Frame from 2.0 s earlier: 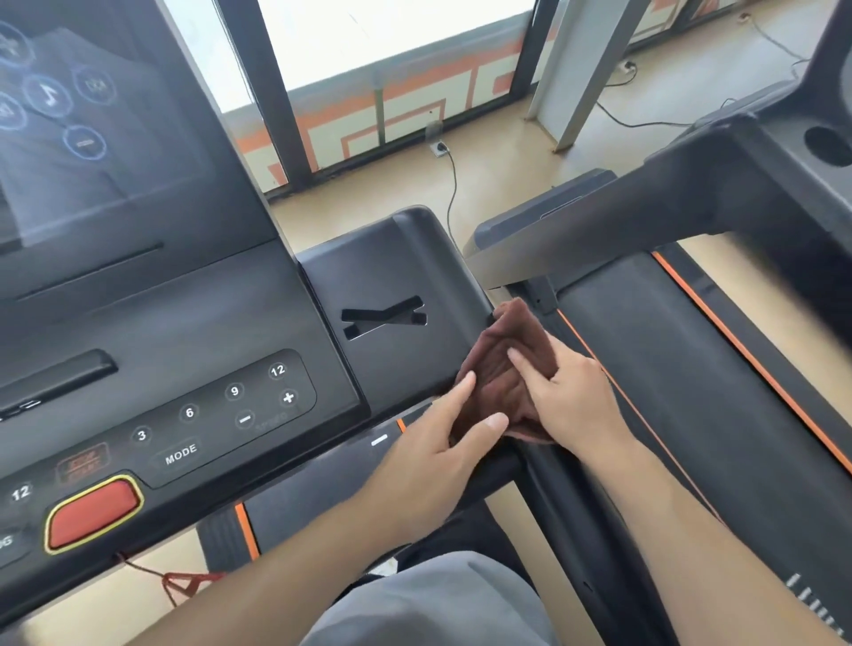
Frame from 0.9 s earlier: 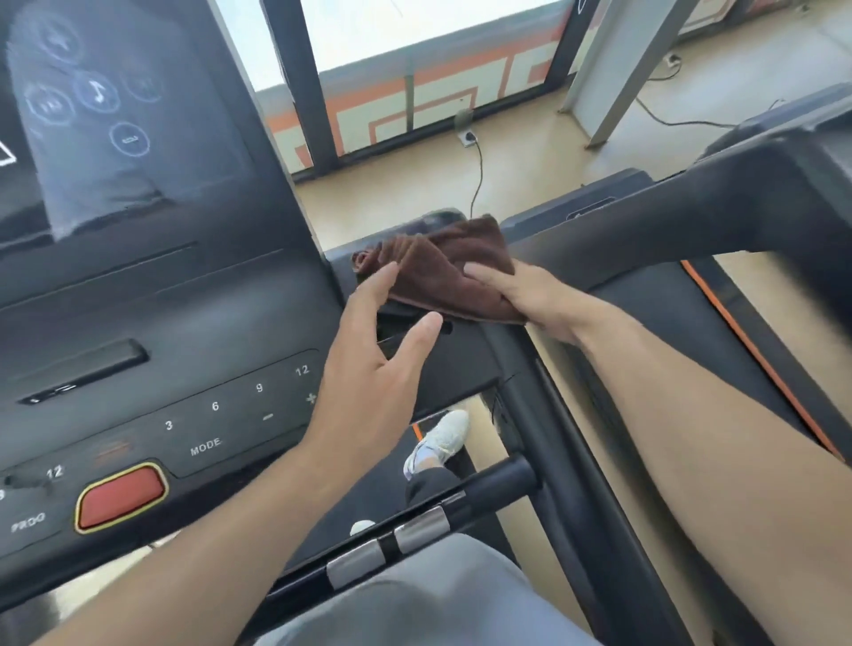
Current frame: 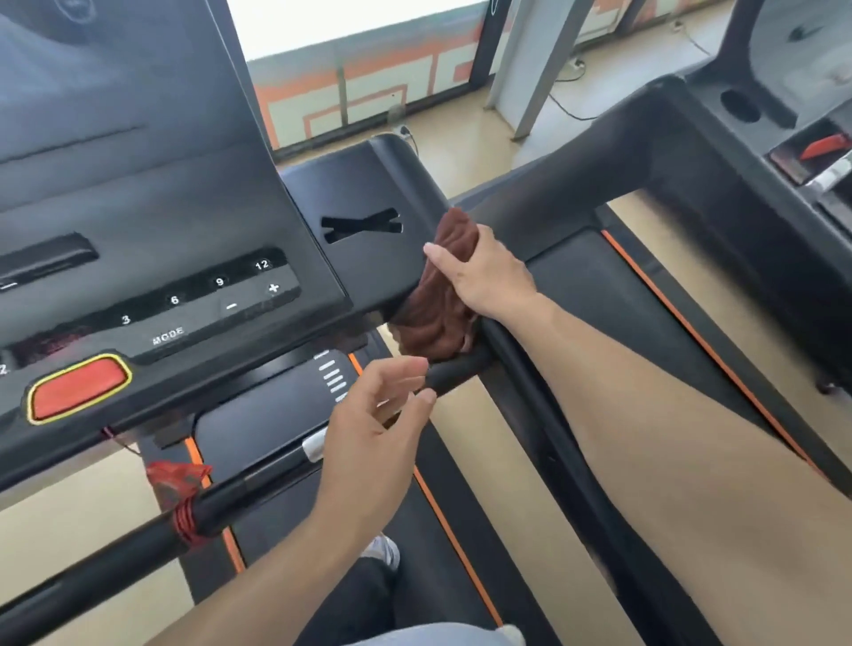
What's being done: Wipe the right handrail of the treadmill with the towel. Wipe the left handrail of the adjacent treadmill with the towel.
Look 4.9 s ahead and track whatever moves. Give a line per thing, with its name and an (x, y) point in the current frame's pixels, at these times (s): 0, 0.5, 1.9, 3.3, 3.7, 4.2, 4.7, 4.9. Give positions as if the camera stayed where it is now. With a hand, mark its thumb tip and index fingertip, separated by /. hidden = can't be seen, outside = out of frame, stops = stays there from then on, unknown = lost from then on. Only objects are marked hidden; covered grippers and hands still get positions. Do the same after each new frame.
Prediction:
brown towel: (439, 293) (570, 438) outside outside outside outside outside outside
left hand: (425, 394)/(432, 371) (639, 621)/(600, 558) outside outside outside outside outside outside
right hand: (425, 243)/(464, 234) (615, 462)/(599, 428) outside outside outside outside outside outside

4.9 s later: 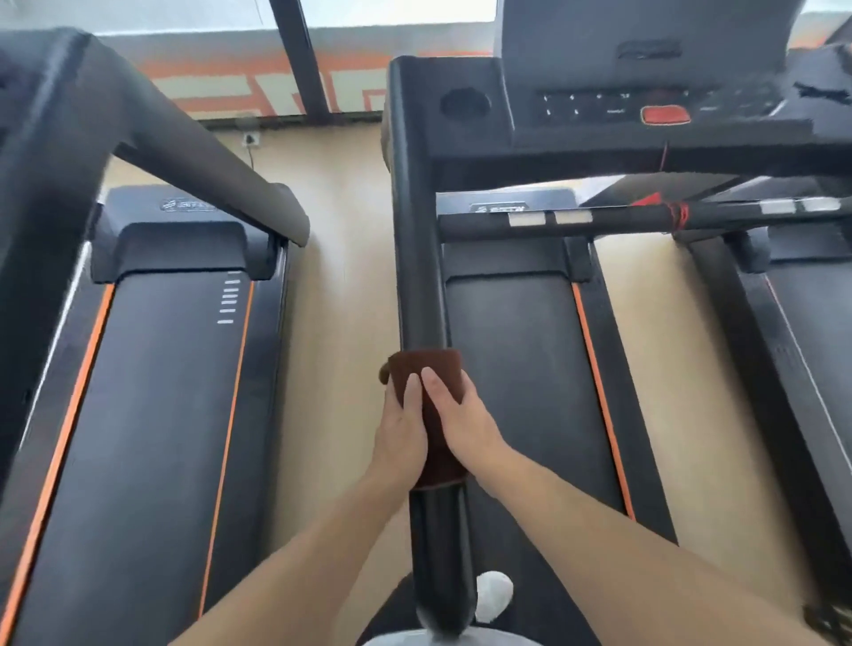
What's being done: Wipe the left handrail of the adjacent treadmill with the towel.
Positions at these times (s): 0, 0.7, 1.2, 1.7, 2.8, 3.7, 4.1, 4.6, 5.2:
brown towel: (429, 406) (429, 279) (452, 560) (462, 595) (421, 249) (473, 618) (605, 626) (565, 271) (477, 232)
left hand: (409, 375)/(413, 366) (427, 258)/(399, 223) (447, 560)/(415, 505) (459, 592)/(409, 547) (441, 229)/(414, 178) (472, 618)/(425, 571) (598, 604)/(578, 578) (587, 303)/(566, 308) (505, 300)/(479, 301)
right hand: (417, 367)/(435, 368) (440, 259)/(425, 282) (468, 540)/(469, 490) (467, 563)/(460, 511) (438, 246)/(423, 272) (487, 598)/(464, 614) (583, 590)/(582, 555) (565, 262)/(557, 224) (466, 255)/(471, 221)

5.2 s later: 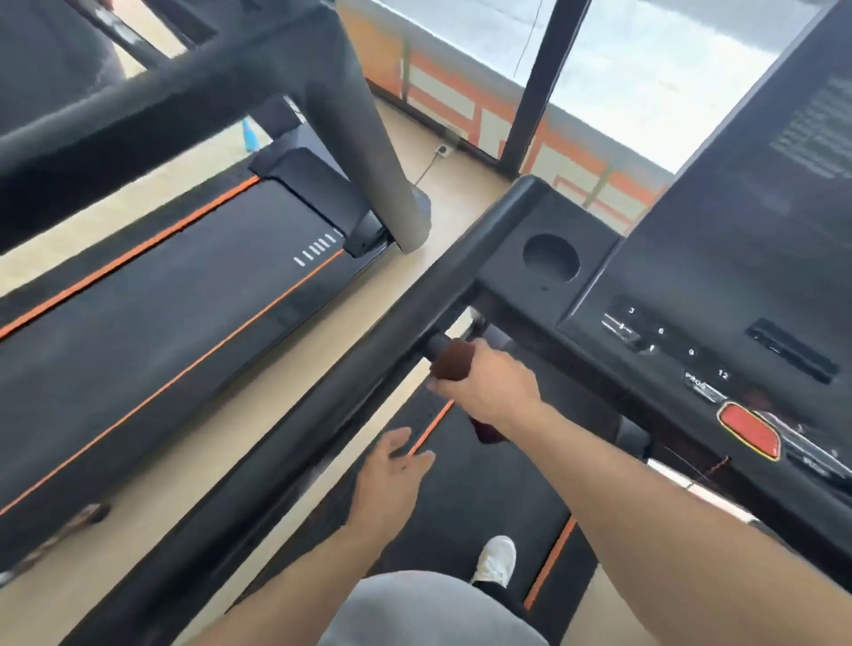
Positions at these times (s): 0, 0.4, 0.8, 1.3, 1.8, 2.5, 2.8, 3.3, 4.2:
brown towel: (462, 373) (490, 418) (610, 506) (514, 440) (445, 377) (520, 454) (604, 507) (599, 494) (460, 383)
left hand: (428, 454)/(413, 433) (483, 494)/(448, 477) (569, 508)/(538, 478) (454, 432)/(447, 424) (383, 455)/(399, 454) (469, 508)/(473, 504) (594, 543)/(591, 535) (598, 547)/(584, 533) (434, 469)/(438, 459)
right hand: (429, 386)/(470, 358) (457, 397)/(466, 399) (583, 507)/(578, 468) (482, 409)/(494, 373) (459, 304)/(463, 308) (505, 444)/(515, 430) (580, 501)/(579, 483) (605, 515)/(615, 475) (477, 337)/(482, 337)

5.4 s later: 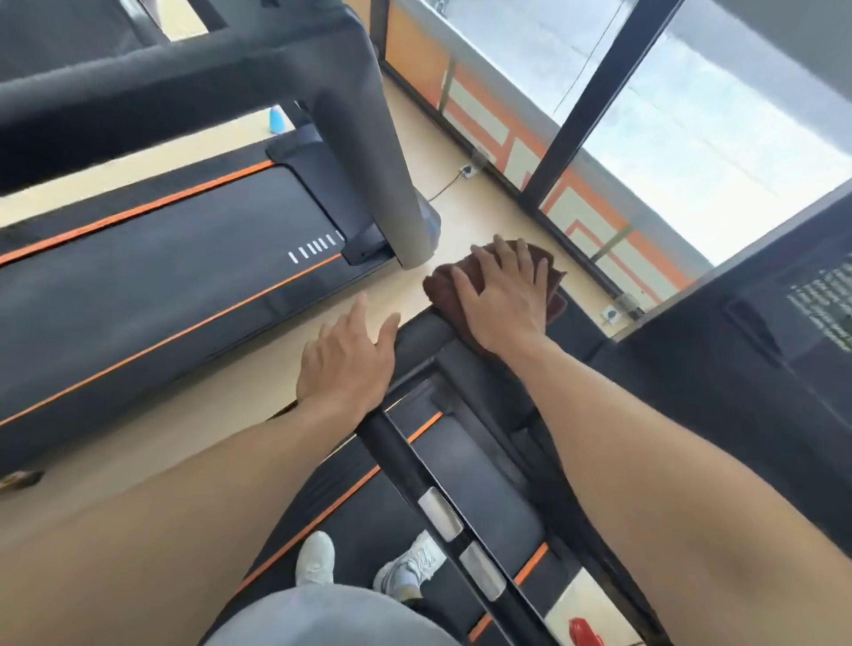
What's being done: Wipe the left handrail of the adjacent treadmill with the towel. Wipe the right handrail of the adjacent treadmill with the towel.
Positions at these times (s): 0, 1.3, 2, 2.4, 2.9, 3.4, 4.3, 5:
brown towel: (490, 293) (532, 378) (560, 347) (556, 343) (474, 400) (382, 461) outside outside
left hand: (391, 312)/(363, 295) (378, 317)/(372, 316) (379, 318)/(370, 319) (377, 318)/(372, 318) (360, 311)/(373, 317) (317, 503)/(331, 492) outside outside
right hand: (459, 266)/(473, 250) (483, 355)/(498, 372) (535, 343)/(527, 340) (520, 346)/(521, 352) (455, 397)/(459, 353) (358, 473)/(402, 403) outside outside

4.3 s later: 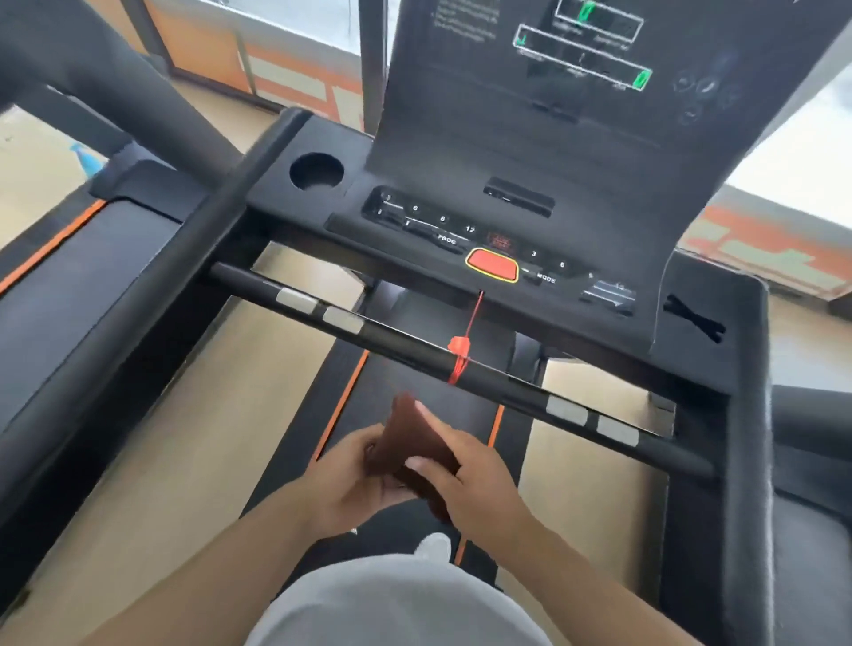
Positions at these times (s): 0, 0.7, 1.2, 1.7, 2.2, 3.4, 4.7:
brown towel: (413, 450) (550, 406) (496, 407) (580, 417) (607, 445) (547, 547) outside
left hand: (400, 435)/(431, 444) (480, 484)/(511, 468) (464, 354)/(461, 356) (455, 354)/(462, 362) (457, 363)/(470, 361) (574, 518)/(561, 536) outside
right hand: (410, 458)/(412, 401) (565, 365)/(596, 317) (469, 396)/(485, 373) (566, 433)/(581, 415) (607, 449)/(613, 425) (538, 623)/(542, 552) outside

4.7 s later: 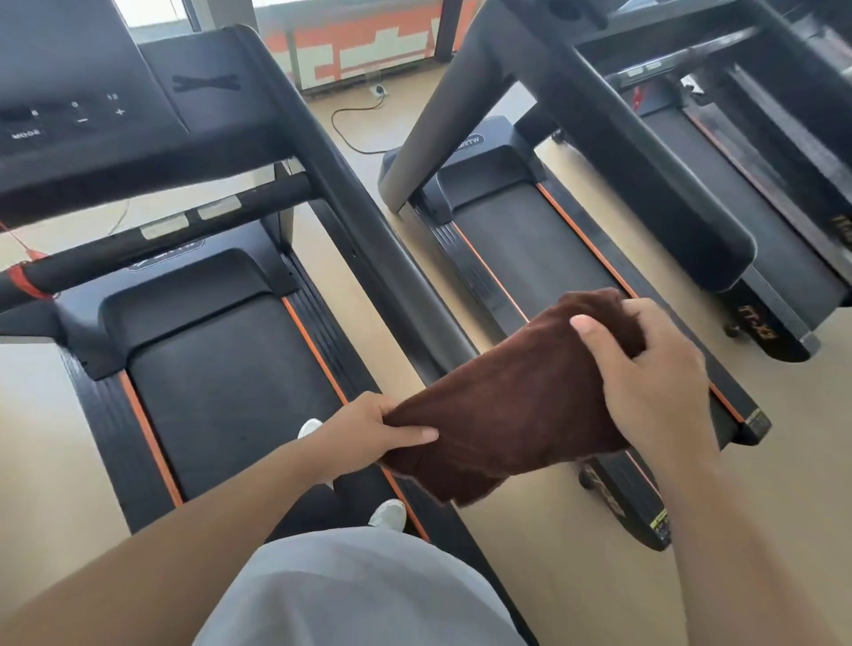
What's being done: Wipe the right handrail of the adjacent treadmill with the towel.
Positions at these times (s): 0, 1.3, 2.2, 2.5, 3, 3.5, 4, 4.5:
brown towel: (519, 397) (327, 212) (473, 406) (482, 436) (441, 381) (335, 263) (260, 164) (221, 79)
left hand: (434, 435)/(432, 436) (290, 259)/(291, 243) (475, 430)/(436, 376) (487, 457)/(466, 417) (423, 402)/(442, 415) (309, 258)/(289, 238) (200, 147)/(211, 124) (219, 62)/(186, 37)
right hand: (580, 316)/(591, 311) (305, 186)/(328, 127) (468, 395)/(477, 366) (484, 445)/(512, 389) (443, 390)/(430, 331) (344, 234)/(345, 204) (275, 129)/(297, 116) (222, 36)/(232, 13)

